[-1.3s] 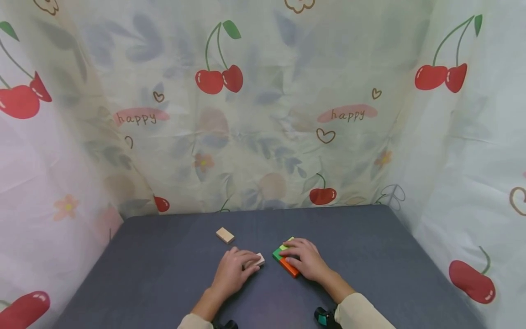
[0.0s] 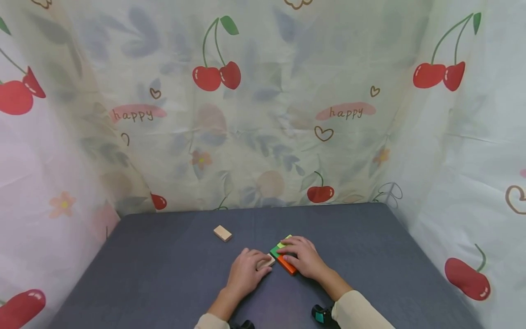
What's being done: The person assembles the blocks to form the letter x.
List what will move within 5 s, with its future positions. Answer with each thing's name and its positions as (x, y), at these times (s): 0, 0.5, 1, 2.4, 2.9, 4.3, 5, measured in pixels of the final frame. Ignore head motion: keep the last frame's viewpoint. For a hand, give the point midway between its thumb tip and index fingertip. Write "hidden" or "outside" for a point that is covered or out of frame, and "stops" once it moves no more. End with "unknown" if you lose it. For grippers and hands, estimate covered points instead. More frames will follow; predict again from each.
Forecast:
left hand: (272, 260) (272, 259) (273, 258) (265, 263) (264, 264) (263, 264) (252, 249)

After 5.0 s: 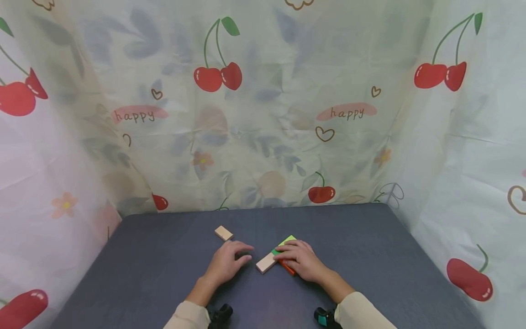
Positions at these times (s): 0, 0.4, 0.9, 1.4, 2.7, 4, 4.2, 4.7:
tan wooden block: (224, 233) (224, 233) (224, 233) (226, 234) (228, 238) (231, 242) stops
left hand: (253, 250) (240, 241) (235, 238) (232, 237) (232, 236) (235, 239) stops

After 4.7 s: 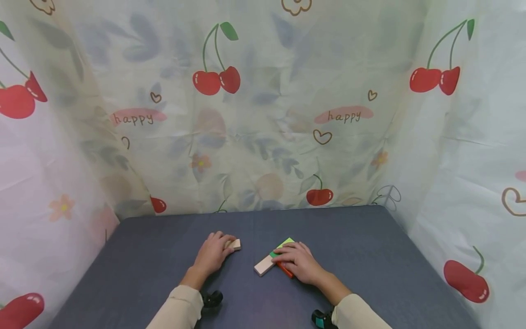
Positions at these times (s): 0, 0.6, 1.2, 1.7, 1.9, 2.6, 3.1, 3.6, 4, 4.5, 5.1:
tan wooden block: (233, 245) (238, 244) (243, 244) (249, 246) (252, 247) (256, 249) (259, 250) (262, 250) stops
left hand: (236, 241) (240, 239) (245, 239) (251, 241) (254, 243) (258, 244) (261, 244) (263, 244) (264, 245) (266, 244) (267, 250)

